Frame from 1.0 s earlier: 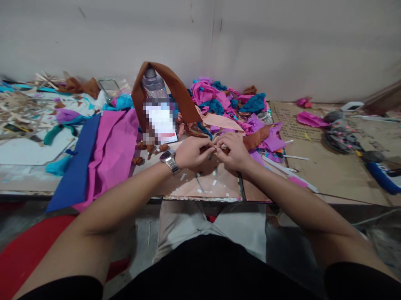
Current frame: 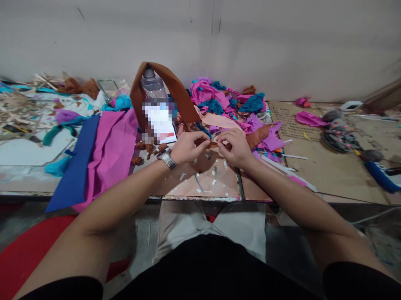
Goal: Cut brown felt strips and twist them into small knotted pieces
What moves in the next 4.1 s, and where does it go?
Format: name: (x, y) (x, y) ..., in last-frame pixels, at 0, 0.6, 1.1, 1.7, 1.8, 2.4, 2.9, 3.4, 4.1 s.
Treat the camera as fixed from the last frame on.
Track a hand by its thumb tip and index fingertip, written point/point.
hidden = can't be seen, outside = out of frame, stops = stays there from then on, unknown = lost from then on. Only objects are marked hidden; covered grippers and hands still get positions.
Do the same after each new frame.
left hand: (209, 142)/(209, 143) (211, 145)/(211, 145) (213, 150)/(211, 154) (215, 151)/(213, 155) (215, 150)/(213, 155) (216, 149)/(211, 155) (215, 150)/(210, 155) (211, 150)/(209, 153) (213, 147)/(211, 149)
right hand: (218, 144)/(218, 146) (218, 144)/(219, 146) (215, 148)/(213, 148) (214, 150)/(211, 149) (214, 150)/(210, 149) (214, 151)/(211, 150) (213, 151)/(210, 151) (214, 150)/(213, 150) (213, 148)/(213, 147)

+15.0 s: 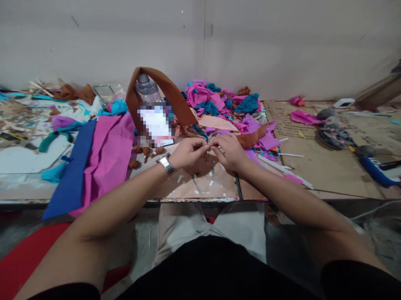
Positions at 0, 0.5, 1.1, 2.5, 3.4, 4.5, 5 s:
left hand: (212, 147)/(207, 154) (209, 146)/(209, 147) (209, 147)/(211, 145) (210, 147)/(209, 147) (210, 146)/(207, 153) stops

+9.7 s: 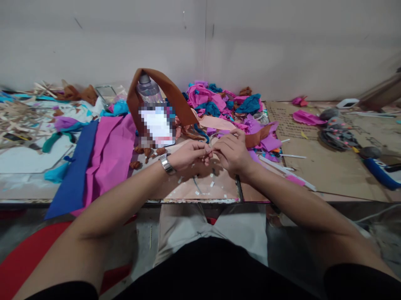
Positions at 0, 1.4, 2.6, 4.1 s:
left hand: (215, 151)/(209, 158) (211, 151)/(208, 155) (214, 156)/(210, 161) (211, 146)/(208, 147)

